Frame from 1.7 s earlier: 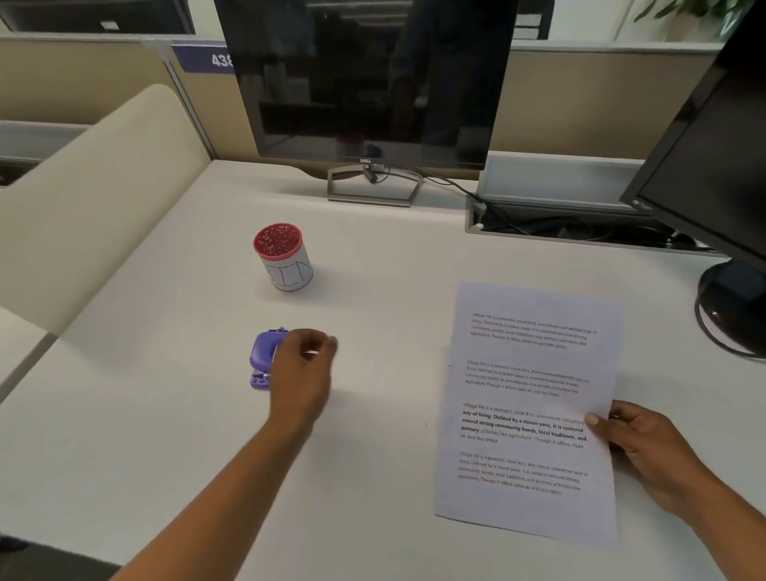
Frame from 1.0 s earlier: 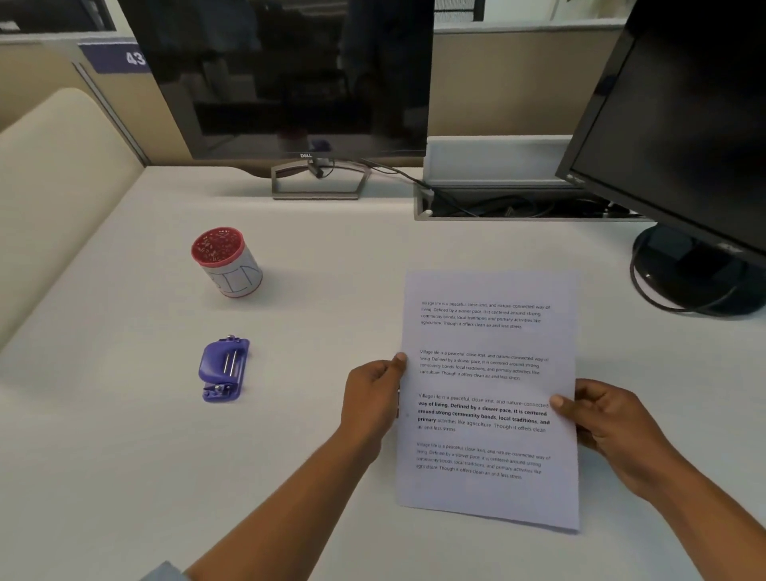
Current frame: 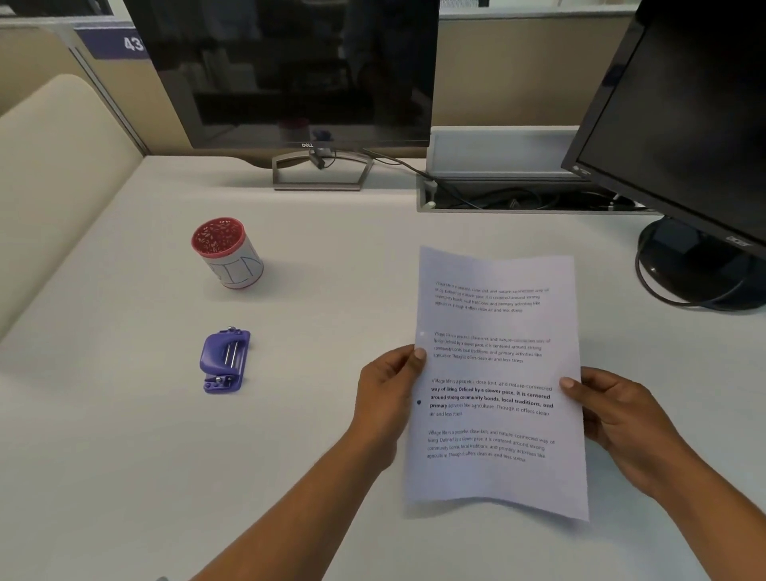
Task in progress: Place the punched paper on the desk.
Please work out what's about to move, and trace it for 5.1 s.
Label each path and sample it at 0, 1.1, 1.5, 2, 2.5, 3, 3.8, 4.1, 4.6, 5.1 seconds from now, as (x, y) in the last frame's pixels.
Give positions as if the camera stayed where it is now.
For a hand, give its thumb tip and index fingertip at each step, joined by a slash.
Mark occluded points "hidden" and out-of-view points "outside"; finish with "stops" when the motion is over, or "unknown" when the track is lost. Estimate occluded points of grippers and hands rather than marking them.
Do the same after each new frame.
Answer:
printed punched paper: (498, 381) (579, 313) (596, 304) (591, 309) (574, 292) (572, 292) (567, 285) stops
left hand: (422, 352)/(438, 350) (508, 289)/(522, 287) (522, 293)/(530, 286) (520, 280)/(522, 280) (516, 270)/(515, 276) (515, 271)/(510, 275) (549, 306)/(519, 269) (547, 304)/(519, 267) (549, 303)/(518, 266) (545, 335)/(516, 290)
right hand: (559, 379)/(547, 373) (654, 350)/(652, 337) (662, 341)/(659, 330) (665, 310)/(658, 303) (632, 288)/(631, 285) (628, 284)/(629, 283) (596, 317)/(615, 286) (595, 314)/(613, 285) (597, 313)/(612, 285) (586, 338)/(595, 307)

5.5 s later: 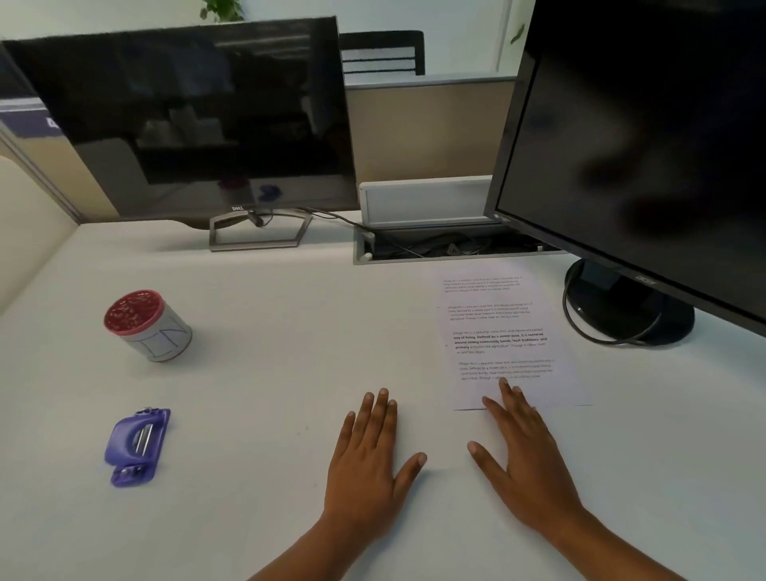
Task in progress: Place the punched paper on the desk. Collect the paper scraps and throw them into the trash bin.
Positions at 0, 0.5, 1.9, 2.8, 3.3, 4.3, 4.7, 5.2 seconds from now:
tiny white paper scraps: hidden hidden (308, 485) hidden hidden hidden hidden (232, 466)
left hand: (419, 452)/(391, 402) (391, 507)/(367, 454) (240, 461)/(225, 434) (240, 460)/(224, 433) (239, 459)/(225, 434) (240, 458)/(224, 433) (238, 459)/(228, 437) (210, 432)/(255, 408)
right hand: (472, 442)/(484, 393) (417, 497)/(422, 444) (317, 481)/(315, 480) (312, 466)/(313, 471) (311, 419)/(303, 421) (304, 428)/(294, 426) (294, 434)/(284, 433) (237, 458)/(226, 446)

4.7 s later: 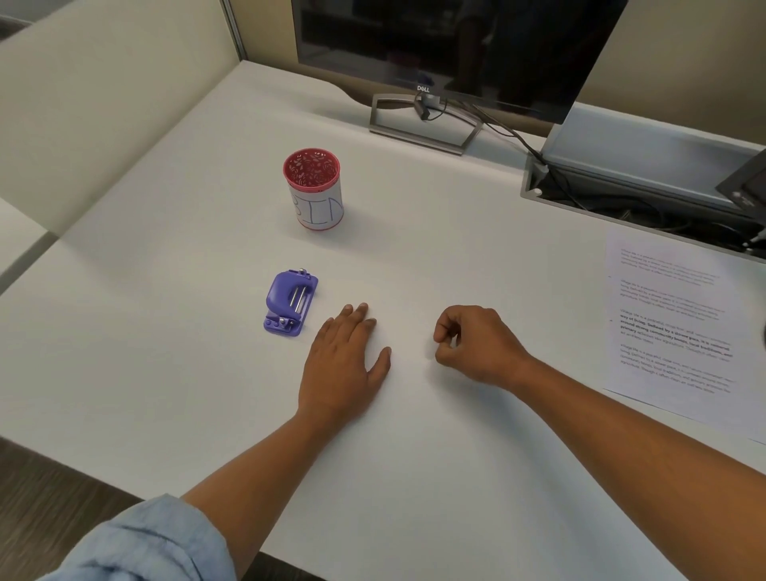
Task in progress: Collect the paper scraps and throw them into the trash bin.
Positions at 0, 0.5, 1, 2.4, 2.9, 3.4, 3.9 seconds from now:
tiny white paper scraps: hidden (397, 357) (377, 366) (389, 355) (391, 331) (360, 206) (305, 169)
left hand: (382, 350)/(371, 326) (373, 316)/(421, 311) (350, 324)/(395, 319) (368, 306)/(393, 272) (350, 304)/(353, 276) (364, 309)/(360, 288) (362, 309)/(362, 295)
right hand: (446, 349)/(440, 344) (404, 351)/(397, 336) (454, 330)/(444, 329) (395, 364)/(378, 344) (403, 341)/(381, 320) (371, 220)/(356, 200) (324, 158)/(302, 157)

